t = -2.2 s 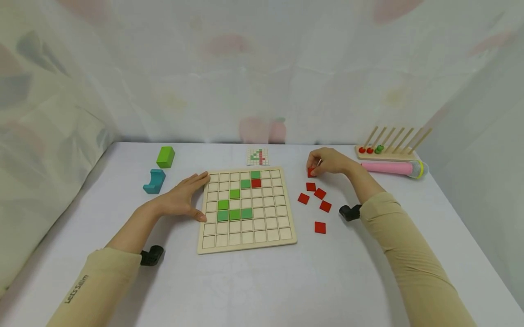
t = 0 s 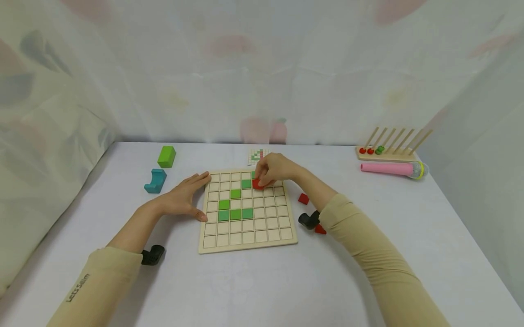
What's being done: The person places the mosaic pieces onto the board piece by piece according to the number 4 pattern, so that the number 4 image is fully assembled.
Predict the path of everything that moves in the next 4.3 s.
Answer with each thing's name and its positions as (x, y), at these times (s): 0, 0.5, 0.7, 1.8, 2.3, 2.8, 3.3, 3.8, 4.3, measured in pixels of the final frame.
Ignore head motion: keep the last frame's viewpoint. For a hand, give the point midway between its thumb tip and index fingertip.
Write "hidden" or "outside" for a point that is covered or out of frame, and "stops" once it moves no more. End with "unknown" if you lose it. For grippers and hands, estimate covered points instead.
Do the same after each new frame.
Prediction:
right hand: (252, 182) (250, 187) (250, 189) (255, 186) (274, 178) (291, 177) (304, 182) (305, 184) (304, 187)

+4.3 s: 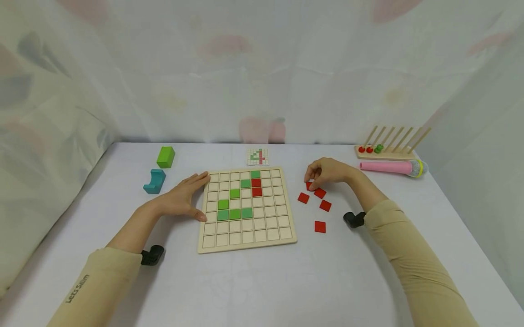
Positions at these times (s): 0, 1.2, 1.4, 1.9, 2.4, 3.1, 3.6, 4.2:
red square mosaic tile: (310, 185) (302, 171) (293, 172) (272, 180) (258, 190) (257, 199) stops
right hand: (303, 186) (297, 169) (287, 169) (265, 178) (254, 187) (251, 196) stops

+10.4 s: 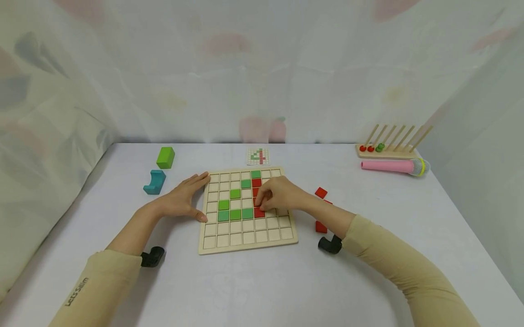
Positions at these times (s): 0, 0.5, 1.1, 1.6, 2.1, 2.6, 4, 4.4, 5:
red square mosaic tile: (321, 193) (321, 193) (321, 193) (321, 193) (321, 193) (321, 193) (306, 186) (290, 191) (268, 209)
right hand: (254, 208) (277, 188) (301, 183) (316, 187) (316, 194) (316, 195) (300, 186) (284, 189) (262, 206)

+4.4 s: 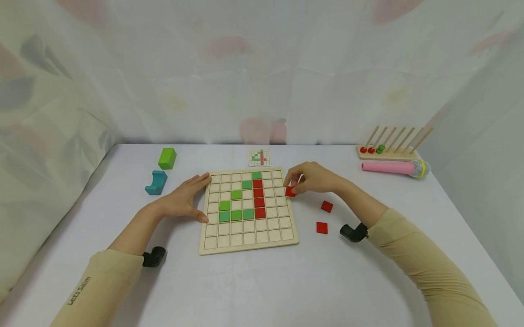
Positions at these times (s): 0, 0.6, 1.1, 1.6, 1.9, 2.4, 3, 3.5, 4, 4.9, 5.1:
red square mosaic tile: (291, 192) (268, 210) (262, 217) (261, 223) stops
right hand: (285, 190) (263, 207) (255, 215) (255, 221) (255, 223) (256, 221) (289, 213) (314, 219) (318, 225) stops

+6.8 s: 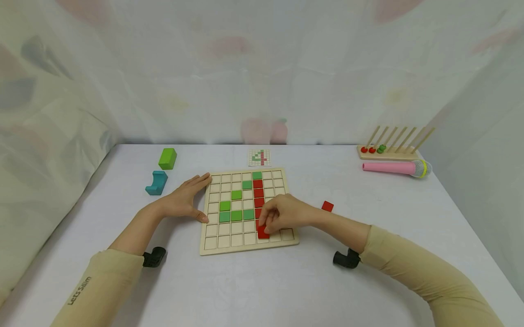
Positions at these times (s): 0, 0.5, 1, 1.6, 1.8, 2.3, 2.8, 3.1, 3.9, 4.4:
right hand: (259, 230) (257, 234) (257, 236) (273, 209) (281, 200) (300, 190) (312, 196) (320, 199) (324, 207) (324, 204)

